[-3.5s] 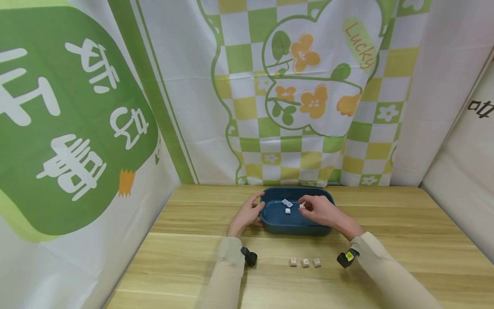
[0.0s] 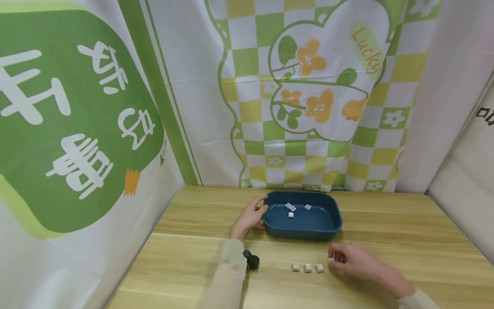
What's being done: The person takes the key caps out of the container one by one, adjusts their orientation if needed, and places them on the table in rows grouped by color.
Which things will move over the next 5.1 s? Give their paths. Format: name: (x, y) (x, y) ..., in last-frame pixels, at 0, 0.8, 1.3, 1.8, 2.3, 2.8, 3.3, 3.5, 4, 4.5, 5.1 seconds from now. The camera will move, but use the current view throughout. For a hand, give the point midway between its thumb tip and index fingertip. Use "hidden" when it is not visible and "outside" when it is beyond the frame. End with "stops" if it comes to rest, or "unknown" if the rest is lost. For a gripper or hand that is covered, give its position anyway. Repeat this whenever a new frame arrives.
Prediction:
right hand: (320, 258) (321, 265) (320, 261) (316, 241) (306, 226) (297, 216) (290, 211) (287, 211) (284, 211) stops

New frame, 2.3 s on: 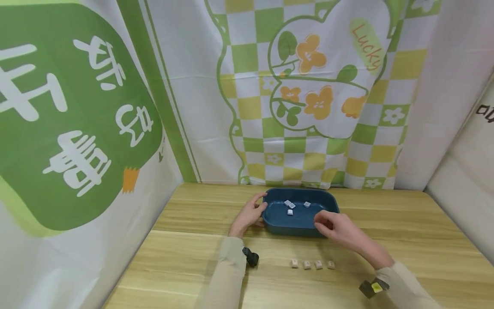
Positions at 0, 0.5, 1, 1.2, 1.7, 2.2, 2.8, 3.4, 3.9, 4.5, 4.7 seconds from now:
right hand: (305, 223) (296, 214) (289, 209) (286, 208) (283, 209) (281, 210) (280, 210) (281, 212) (282, 211) stops

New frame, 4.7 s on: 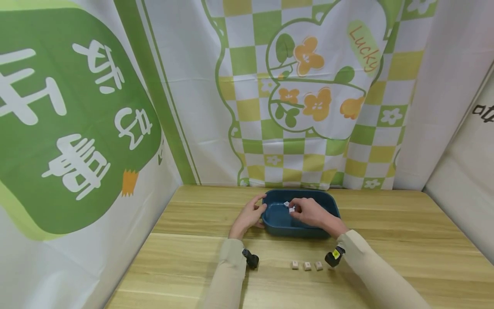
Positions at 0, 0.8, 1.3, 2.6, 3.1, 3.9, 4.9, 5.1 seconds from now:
white keycap: (292, 209) (294, 215) (295, 223) (297, 248) (298, 262) (297, 275) stops
right hand: (281, 209) (283, 215) (285, 224) (287, 248) (289, 263) (286, 275) (288, 269) (289, 263)

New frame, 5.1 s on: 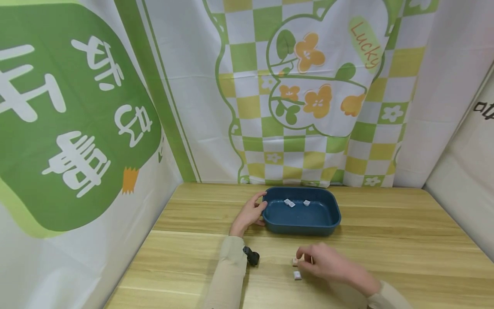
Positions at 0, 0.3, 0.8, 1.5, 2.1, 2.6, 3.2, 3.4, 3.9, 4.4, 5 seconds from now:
right hand: (289, 260) (290, 250) (290, 233) (291, 213) (292, 207) (293, 207) (294, 205) stops

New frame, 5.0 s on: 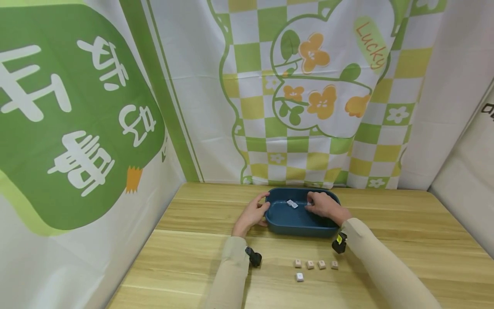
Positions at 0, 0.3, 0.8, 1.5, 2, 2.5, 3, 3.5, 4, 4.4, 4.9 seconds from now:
white keycap: (309, 204) (306, 202) (304, 202) (304, 206) (305, 209) (307, 216) (308, 223) (309, 235) (311, 247) (312, 253) (314, 263)
right hand: (299, 204) (297, 202) (295, 202) (293, 207) (295, 211) (297, 217) (300, 224) (301, 235) (303, 247) (304, 254) (305, 264)

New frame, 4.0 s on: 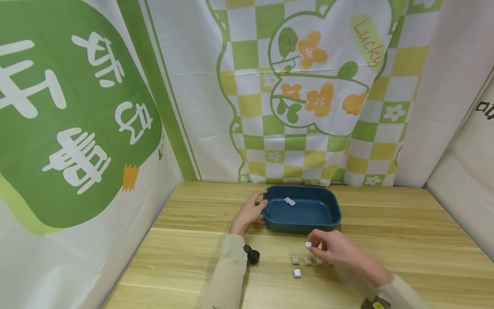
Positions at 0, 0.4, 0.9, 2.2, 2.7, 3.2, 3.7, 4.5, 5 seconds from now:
white keycap: (308, 245) (310, 250) (311, 260) (310, 272) stops
right hand: (300, 245) (301, 251) (302, 261) (301, 271) (302, 267) (301, 254) (297, 236) (290, 215) (288, 205)

